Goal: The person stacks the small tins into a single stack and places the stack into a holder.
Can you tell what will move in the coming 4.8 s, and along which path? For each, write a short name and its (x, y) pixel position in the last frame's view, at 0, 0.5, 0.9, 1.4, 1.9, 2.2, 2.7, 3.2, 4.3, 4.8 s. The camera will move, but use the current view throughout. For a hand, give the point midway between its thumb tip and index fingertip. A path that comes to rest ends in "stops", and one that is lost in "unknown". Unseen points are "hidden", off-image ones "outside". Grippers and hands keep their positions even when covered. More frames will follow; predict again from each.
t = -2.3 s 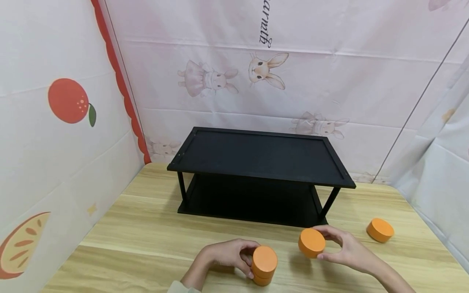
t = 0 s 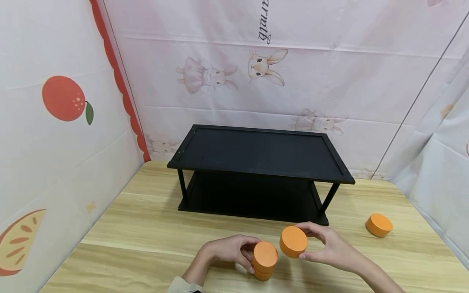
small round orange tin: (293, 242) (287, 242) (281, 241) (276, 242) (273, 243) (271, 245) (270, 247) stops
right hand: (292, 239) (286, 239) (280, 239) (276, 240) (272, 241) (271, 243) (269, 244) (268, 245) stops

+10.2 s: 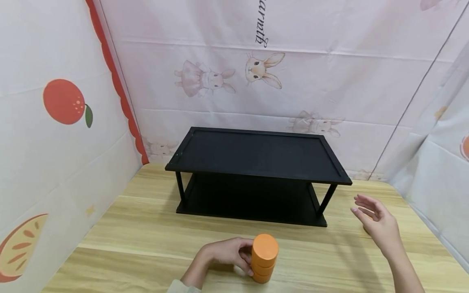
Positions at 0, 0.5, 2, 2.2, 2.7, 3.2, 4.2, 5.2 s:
right hand: (351, 202) (353, 203) (377, 214) (377, 216) (378, 221) (377, 226) stops

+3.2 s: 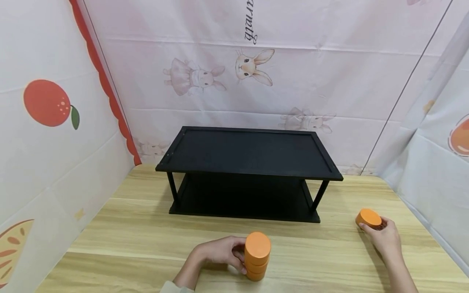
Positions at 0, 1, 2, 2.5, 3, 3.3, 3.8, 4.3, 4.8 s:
small round orange tin: (369, 220) (368, 220) (368, 219) (366, 215) (364, 209) (361, 208) (351, 206) (342, 205) (336, 206)
right hand: (369, 220) (368, 220) (367, 220) (364, 216) (363, 211) (361, 210) (349, 206) (340, 205) (335, 205)

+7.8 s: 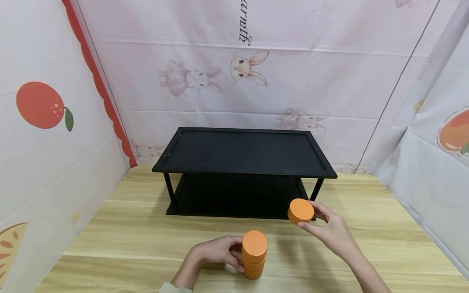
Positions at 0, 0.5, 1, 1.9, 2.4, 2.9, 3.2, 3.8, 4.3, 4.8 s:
small round orange tin: (300, 212) (296, 213) (292, 215) (285, 219) (282, 221) (277, 223) (274, 224) (270, 228) (268, 229) (264, 232)
right hand: (298, 211) (294, 213) (290, 215) (281, 220) (279, 221) (274, 223) (271, 225) (268, 229) (266, 229) (262, 232)

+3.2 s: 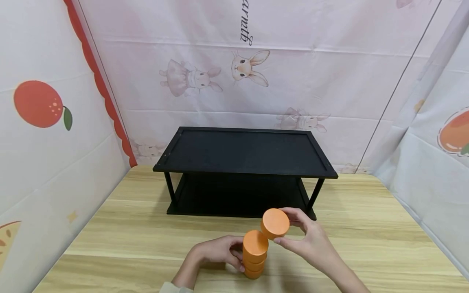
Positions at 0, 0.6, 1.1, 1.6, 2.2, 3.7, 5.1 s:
small round orange tin: (275, 224) (271, 228) (269, 229) (265, 232) (260, 235) stops
right hand: (272, 225) (269, 229) (267, 229) (263, 232) (257, 235) (254, 236) (252, 259)

